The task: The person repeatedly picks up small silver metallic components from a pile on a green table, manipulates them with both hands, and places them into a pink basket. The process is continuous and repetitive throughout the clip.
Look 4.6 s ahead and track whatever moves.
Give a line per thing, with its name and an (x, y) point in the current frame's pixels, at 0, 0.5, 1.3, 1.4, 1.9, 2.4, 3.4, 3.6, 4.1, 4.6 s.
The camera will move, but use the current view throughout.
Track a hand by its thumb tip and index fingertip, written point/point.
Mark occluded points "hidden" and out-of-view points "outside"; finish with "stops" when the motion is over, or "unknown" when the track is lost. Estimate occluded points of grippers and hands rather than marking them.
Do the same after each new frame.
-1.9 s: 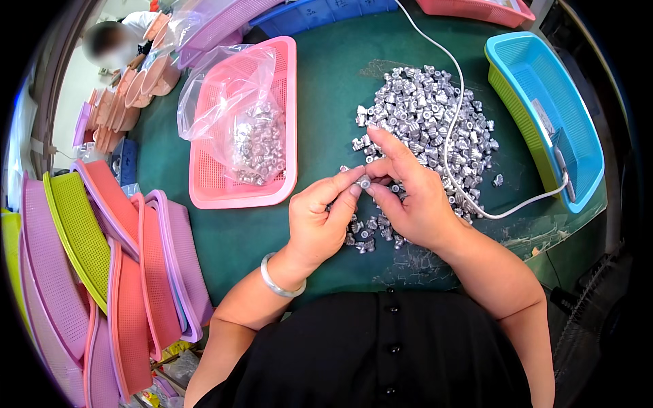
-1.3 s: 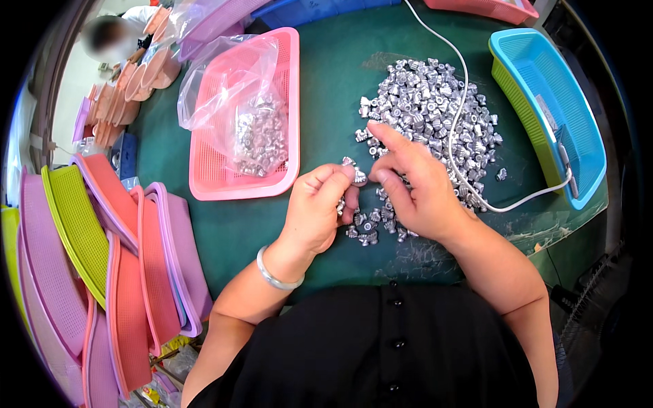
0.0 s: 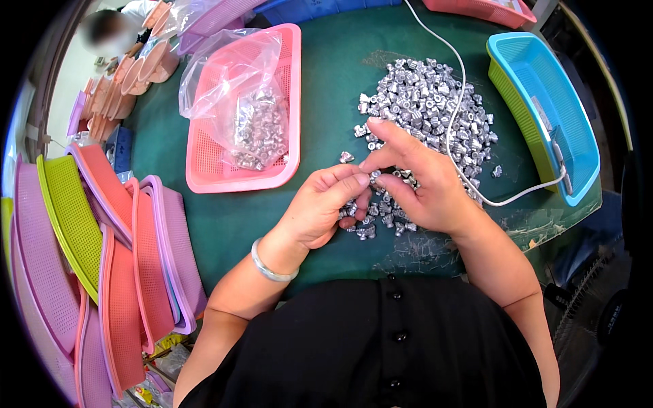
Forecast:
handful of silver metal components: (348, 210) (348, 207) (347, 208) (348, 207) (346, 206) (348, 206) (337, 186) (338, 190) (341, 194) (331, 180)
left hand: (361, 174)/(372, 182) (359, 175)/(372, 178) (357, 175)/(374, 192) (357, 173)/(374, 192) (355, 168)/(365, 185) (357, 169)/(365, 184) (366, 184)/(365, 173) (368, 190)/(365, 177) (361, 184)/(358, 174) (351, 168)/(360, 179)

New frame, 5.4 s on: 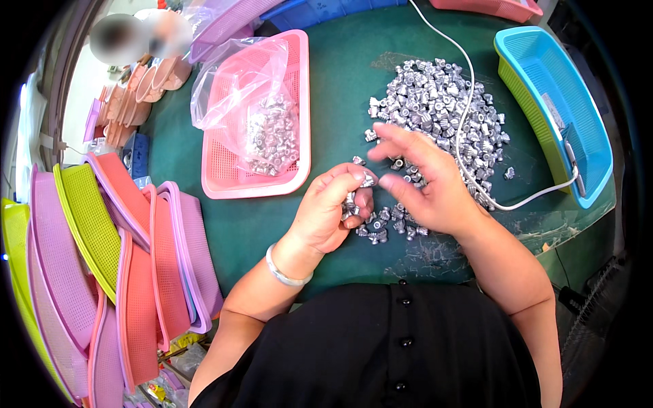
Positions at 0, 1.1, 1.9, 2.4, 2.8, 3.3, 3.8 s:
left hand: (355, 170)/(368, 178) (251, 48)/(250, 38) (357, 184)/(369, 176) (388, 175)/(376, 174) (380, 177)/(376, 171) (390, 180)/(388, 162) (372, 175)/(377, 163)
right hand: (391, 177)/(379, 131) (396, 163)/(383, 139) (405, 176)/(380, 151) (403, 175)/(383, 136) (405, 174)/(382, 138) (391, 169)/(389, 125) (388, 175)/(383, 133)

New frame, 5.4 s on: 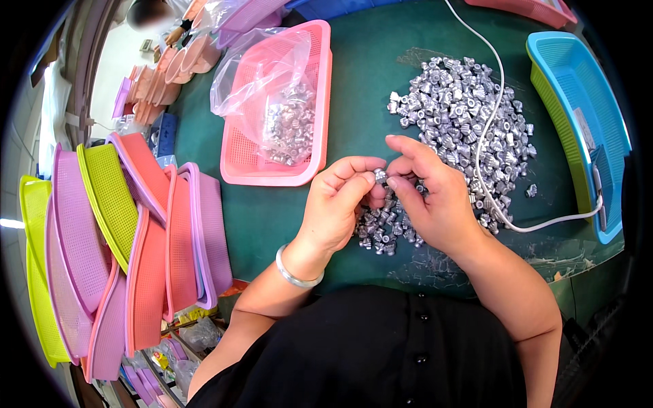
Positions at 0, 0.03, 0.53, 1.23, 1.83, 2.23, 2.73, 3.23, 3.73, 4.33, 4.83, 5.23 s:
small silver metal component: (381, 175) (381, 176) (380, 178) (381, 178) (381, 177) (380, 177) (378, 180) (375, 179) (370, 166) (373, 162) hidden hidden
left hand: (368, 175)/(380, 163) (368, 175)/(380, 163) (374, 179)/(377, 170) (376, 179)/(378, 172) (375, 178)/(376, 173) (377, 179)/(376, 173) (378, 182)/(375, 174) (373, 181)/(375, 167) (365, 169)/(370, 158) (366, 162)/(371, 155) outside outside
right hand: (399, 178)/(394, 143) (399, 179)/(394, 143) (399, 178)/(395, 140) (401, 177)/(394, 141) (398, 177)/(391, 143) (396, 178)/(390, 144) (395, 179)/(389, 145) (420, 171)/(401, 141) (420, 183)/(399, 161) (415, 186)/(396, 167) (412, 190)/(388, 167) (412, 186)/(390, 164)

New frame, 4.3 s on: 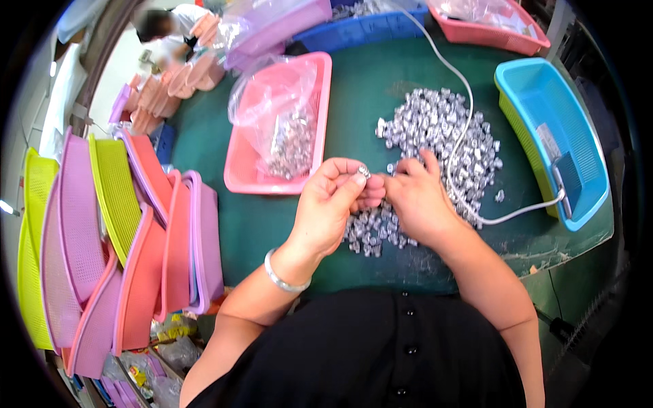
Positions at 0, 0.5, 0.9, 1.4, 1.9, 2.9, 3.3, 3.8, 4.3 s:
small silver metal component: hidden hidden hidden hidden (375, 181) (373, 185) (372, 187) (375, 187) (363, 191)
left hand: (358, 172)/(362, 167) outside/(352, 4) (368, 0)/(366, 7) (367, 183)/(373, 181) (370, 186)/(380, 170) (364, 182)/(378, 177) (362, 184)/(370, 188) (366, 187)/(375, 174) (356, 185)/(365, 176)
right hand: (397, 197)/(381, 180) (395, 200)/(374, 181) (395, 197)/(376, 178) (383, 188)/(377, 160) (390, 183)/(385, 150) (385, 188)/(381, 155) (383, 188)/(381, 156) (389, 186)/(382, 153) (404, 189)/(385, 171)

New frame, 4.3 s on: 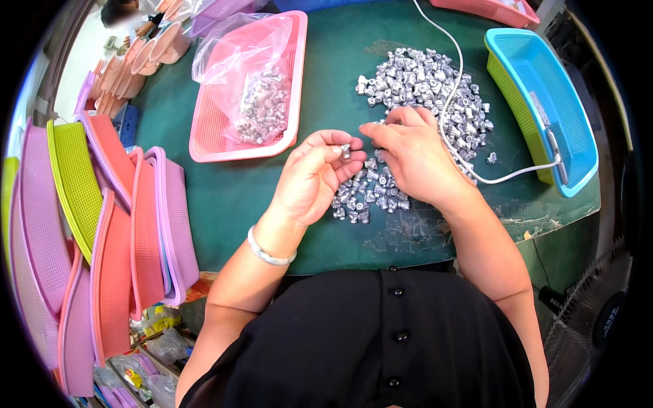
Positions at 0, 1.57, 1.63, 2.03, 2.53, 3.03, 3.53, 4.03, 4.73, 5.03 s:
small silver metal component: (346, 152) (346, 170) (346, 170) (346, 171) hidden hidden hidden hidden hidden hidden
small silver metal component: hidden hidden hidden hidden hidden (365, 149) (362, 148) (352, 149) hidden hidden
handful of silver metal components: hidden hidden hidden hidden (335, 155) (332, 157) (329, 159) (335, 165) (328, 163) (322, 168)
left hand: (338, 145)/(348, 135) (352, 139)/(364, 151) (352, 139)/(366, 150) (352, 140)/(364, 145) (324, 132)/(343, 138) (354, 157)/(354, 141) (361, 156)/(360, 136) (342, 140)/(348, 143) (323, 147)/(333, 147) (318, 147)/(327, 149)
right hand: (391, 150)/(369, 130) (379, 143)/(372, 97) (380, 141)/(372, 98) (379, 145)/(370, 97) (382, 162)/(360, 134) (378, 152)/(368, 103) (376, 145)/(371, 94) (376, 154)/(365, 109) (374, 160)/(345, 134) (372, 155)/(349, 129)

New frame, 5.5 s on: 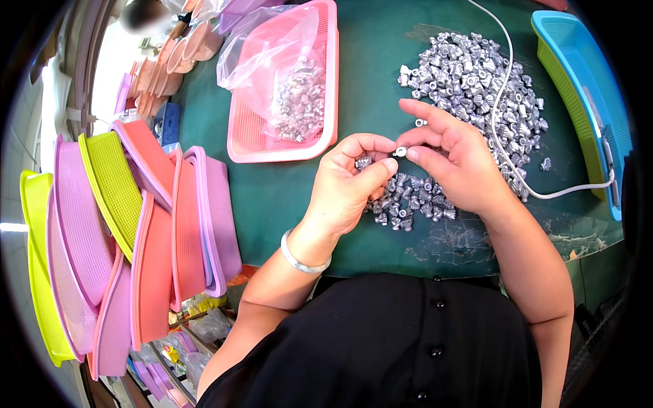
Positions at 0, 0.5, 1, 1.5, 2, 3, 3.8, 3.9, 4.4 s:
small silver metal component: (401, 152) (393, 148) (372, 156) hidden hidden hidden hidden hidden hidden
small silver metal component: hidden hidden hidden hidden hidden (398, 161) (386, 164) (376, 169) hidden
handful of silver metal components: (363, 163) (367, 165) (371, 167) (359, 175) (356, 178) (363, 180) (377, 184) (376, 183) (369, 189)
left hand: (393, 161)/(390, 146) (383, 145)/(384, 150) (361, 148)/(368, 149) (378, 168)/(380, 161) (385, 174)/(386, 171) (387, 169)/(390, 158) (372, 158)/(377, 167) (364, 162)/(366, 169) (375, 161)/(381, 158)
right hand: (411, 150)/(403, 107) (410, 154)/(399, 112) (420, 178)/(391, 131) (421, 179)/(388, 144) (415, 176)/(384, 144) (410, 164)/(399, 100) (413, 164)/(395, 109) (424, 157)/(395, 116) (424, 176)/(393, 145)

